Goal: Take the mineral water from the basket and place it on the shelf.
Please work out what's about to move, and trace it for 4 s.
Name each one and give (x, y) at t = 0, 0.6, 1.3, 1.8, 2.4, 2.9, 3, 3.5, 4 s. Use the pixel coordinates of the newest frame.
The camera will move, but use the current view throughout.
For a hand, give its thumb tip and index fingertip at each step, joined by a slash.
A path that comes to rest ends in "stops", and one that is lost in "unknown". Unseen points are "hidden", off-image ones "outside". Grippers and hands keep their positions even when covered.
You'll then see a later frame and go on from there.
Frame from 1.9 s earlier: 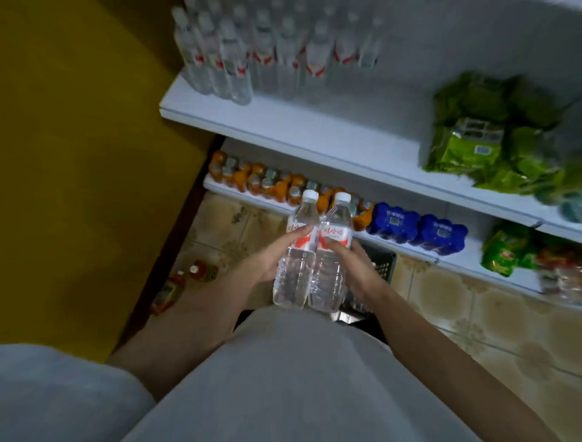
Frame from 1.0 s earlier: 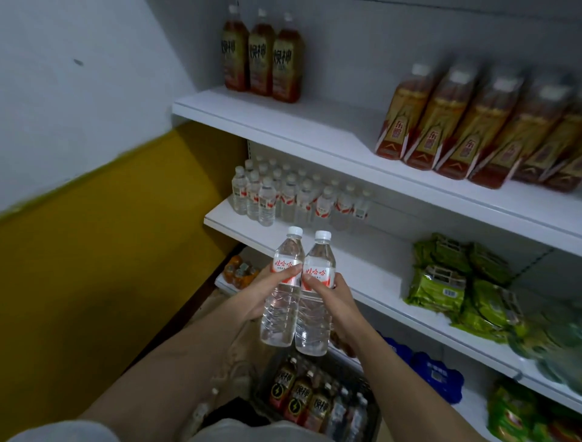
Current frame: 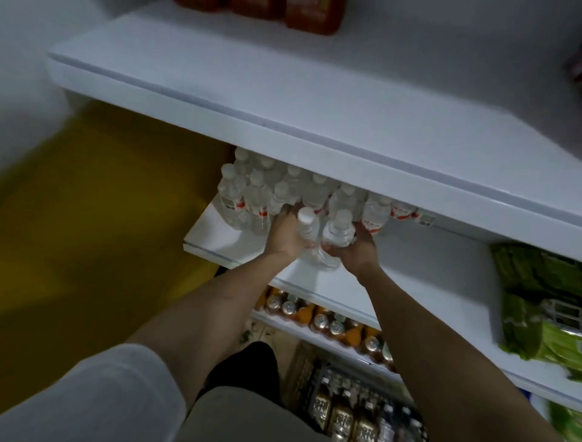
clear water bottle with red and white label: (306, 233) (314, 212) (306, 224) stops
left hand: (317, 245)/(303, 209) (310, 224)/(302, 195) (354, 279)/(327, 254) outside/(443, 398) outside outside outside/(392, 441) outside/(369, 432) outside/(378, 432)
right hand: (322, 249)/(340, 230) (321, 232)/(343, 218) (369, 281)/(385, 265) outside/(508, 433) outside outside outside outside outside

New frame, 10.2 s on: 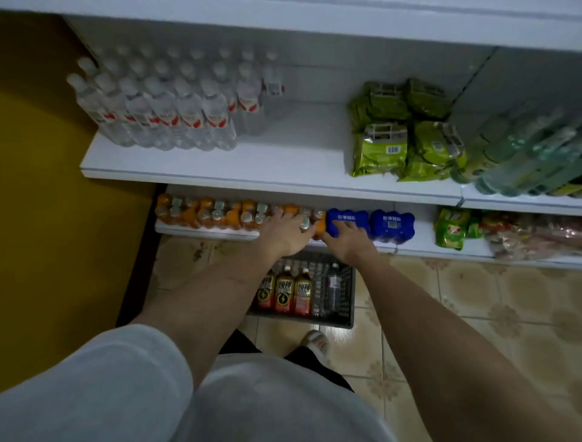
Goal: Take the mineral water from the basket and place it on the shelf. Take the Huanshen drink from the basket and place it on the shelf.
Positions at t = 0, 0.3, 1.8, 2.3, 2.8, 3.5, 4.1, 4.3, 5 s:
clear water bottle with red and white label: (333, 288) (333, 288) (319, 288) (314, 240) (282, 174) (242, 120) (240, 116) (243, 122) (243, 122)
left hand: (315, 224)/(304, 213) (318, 264)/(309, 253) (313, 277)/(309, 272) (321, 233)/(314, 217) (291, 167)/(278, 143) (247, 123)/(235, 80) (241, 124)/(238, 83) (249, 153)/(240, 128) (273, 246)/(268, 236)
right hand: (322, 231)/(333, 221) (328, 280)/(338, 273) (315, 293)/(314, 289) (310, 257)/(311, 236) (278, 198)/(278, 173) (245, 141)/(248, 124) (249, 137)/(252, 127) (257, 149)/(259, 139) (290, 253)/(298, 240)

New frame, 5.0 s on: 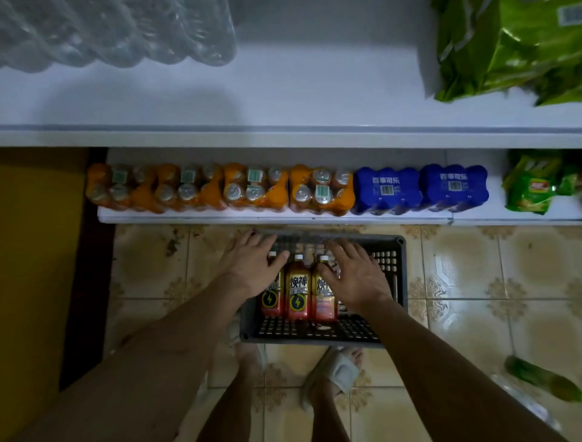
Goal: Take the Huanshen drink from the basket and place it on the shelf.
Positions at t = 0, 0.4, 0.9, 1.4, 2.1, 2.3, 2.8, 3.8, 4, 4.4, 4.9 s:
gold and red Huanshen drink bottle: (324, 290) (324, 290) (324, 288) (325, 288) (400, 344) outside hidden hidden hidden hidden hidden
left hand: (286, 249)/(273, 228) (313, 275)/(299, 261) (309, 286)/(301, 271) (307, 287)/(299, 272) (405, 341)/(369, 346) (505, 424)/(462, 400) unknown
right hand: (320, 262)/(328, 234) (314, 284)/(327, 267) (310, 294)/(338, 280) (312, 296)/(334, 284) (362, 352)/(400, 319) outside/(485, 349) unknown

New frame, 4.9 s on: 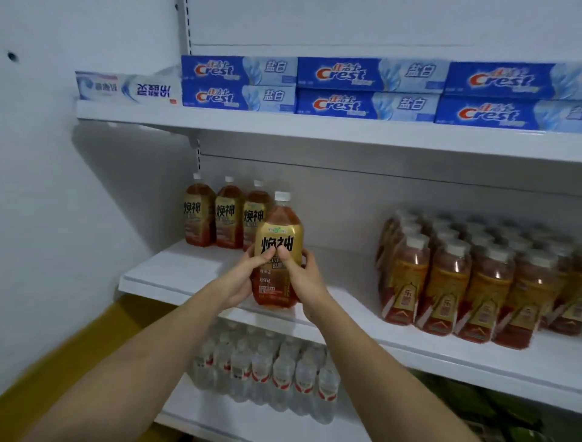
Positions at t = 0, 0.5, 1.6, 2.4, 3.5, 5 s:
gold and red Huanshen drink bottle: (277, 252) (221, 240) (181, 218) stops
left hand: (276, 254)/(274, 246) (216, 241)/(218, 235) (166, 216)/(168, 221) (178, 237)/(176, 240) outside outside
right hand: (277, 246)/(290, 248) (216, 261)/(230, 238) (172, 235)/(200, 226) (242, 278)/(252, 268) outside outside

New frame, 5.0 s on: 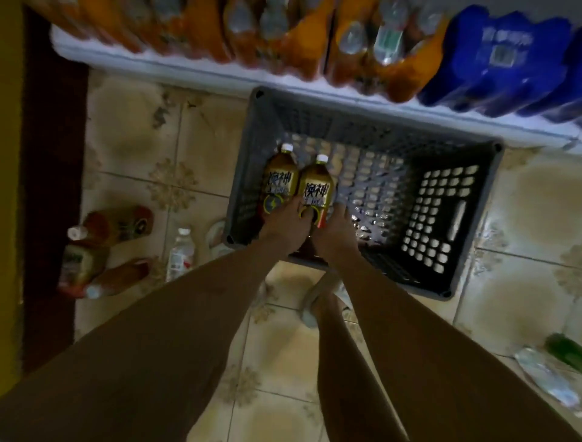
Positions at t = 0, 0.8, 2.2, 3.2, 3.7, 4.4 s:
left hand: (312, 206)/(308, 209) (289, 202)/(287, 193) unknown
right hand: (312, 218)/(331, 207) (296, 209)/(325, 198) unknown

